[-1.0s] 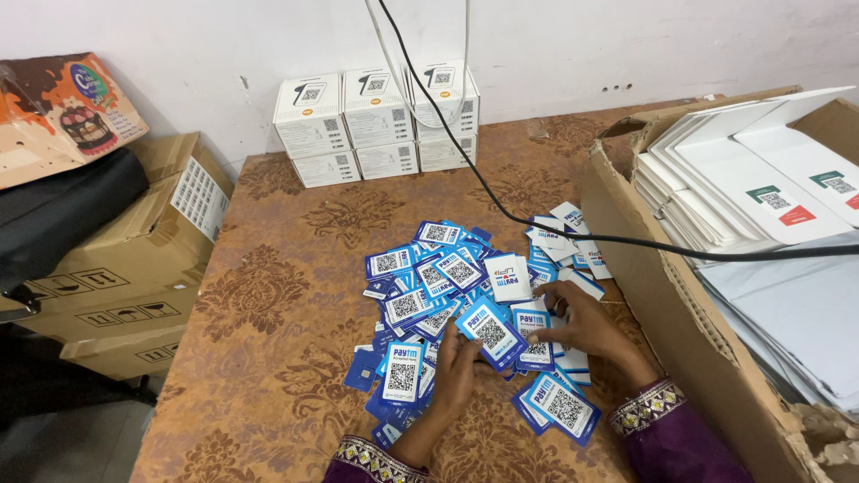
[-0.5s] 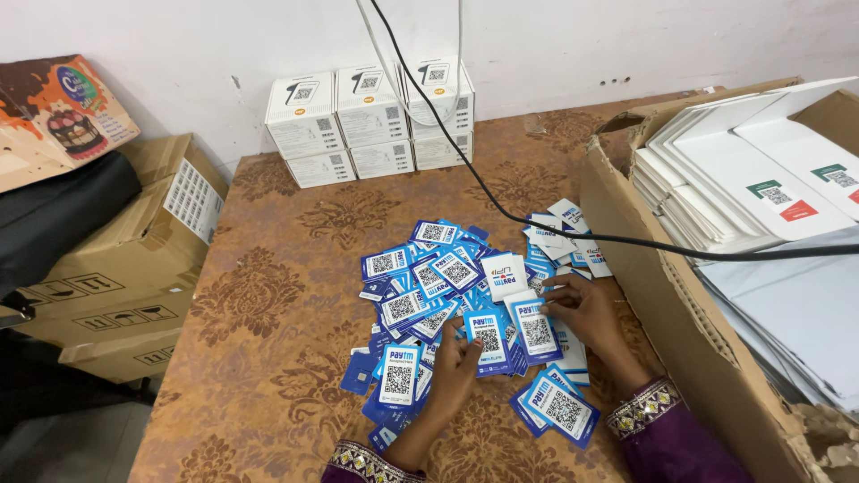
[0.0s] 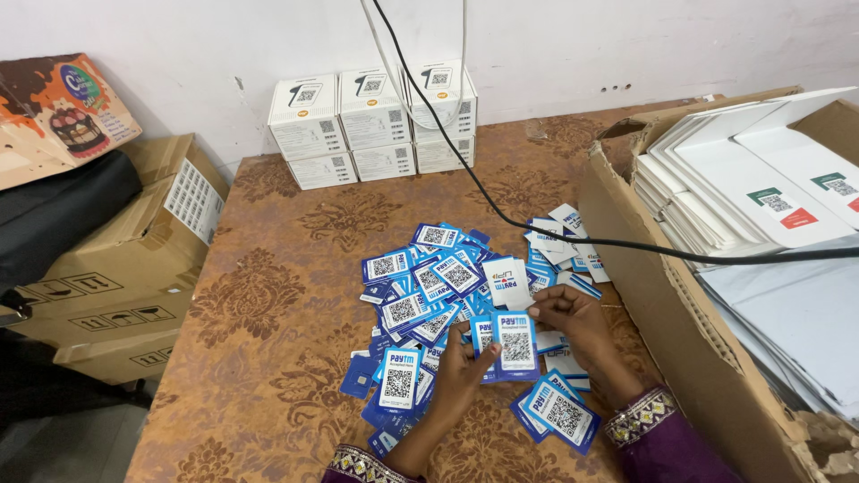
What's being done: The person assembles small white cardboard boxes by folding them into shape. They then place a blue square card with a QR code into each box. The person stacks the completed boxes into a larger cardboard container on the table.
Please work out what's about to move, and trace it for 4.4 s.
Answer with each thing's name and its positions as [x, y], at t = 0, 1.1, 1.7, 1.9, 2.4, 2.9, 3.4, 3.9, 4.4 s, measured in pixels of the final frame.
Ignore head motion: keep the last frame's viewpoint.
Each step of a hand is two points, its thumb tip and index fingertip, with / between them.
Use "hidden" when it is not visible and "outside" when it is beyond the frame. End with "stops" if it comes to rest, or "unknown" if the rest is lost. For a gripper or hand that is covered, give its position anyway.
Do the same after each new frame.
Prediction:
blue Paytm QR card: [515, 345] [488, 342] [480, 341] hidden hidden hidden hidden hidden hidden
blue Paytm QR card: hidden [535, 322] [538, 307] [503, 336] [489, 338] [486, 341] [488, 342] hidden hidden
blue Paytm QR card: hidden hidden hidden [539, 290] [542, 291] [545, 292] [529, 320] [482, 337] [478, 334]
Paytm QR card with white UPI back: [507, 282] [507, 282] [507, 282] [507, 282] [507, 282] [507, 282] [507, 282] [511, 282] [528, 277]
left hand: [495, 345]/[481, 324] [495, 345]/[480, 314] [484, 343]/[469, 315] [475, 329]/[471, 313] [481, 343]/[463, 315] [479, 348]/[463, 320] [464, 326]/[453, 315] [488, 346]/[469, 313] [487, 344]/[463, 312]
right hand: [535, 311]/[534, 300] [531, 300]/[530, 294] [529, 314]/[539, 290] [492, 353]/[493, 320] [511, 321]/[511, 293] [502, 308]/[540, 294] [544, 300]/[540, 297] [520, 301]/[527, 275] [511, 301]/[545, 270]

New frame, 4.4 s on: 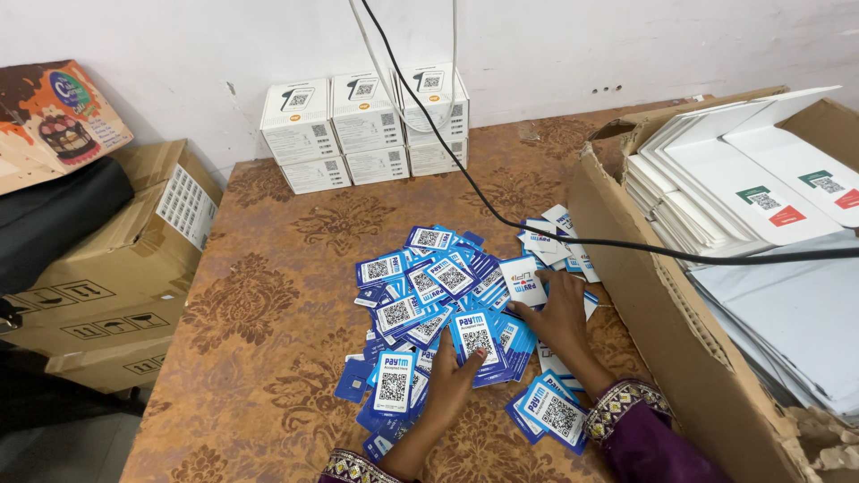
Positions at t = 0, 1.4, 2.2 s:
Paytm QR card with white UPI back: [523, 282] [527, 288] [508, 318]
left hand: [483, 349]/[459, 317] [488, 347]/[467, 316] [456, 332]/[462, 322]
right hand: [507, 306]/[540, 275] [526, 304]/[537, 278] [529, 311]/[528, 309]

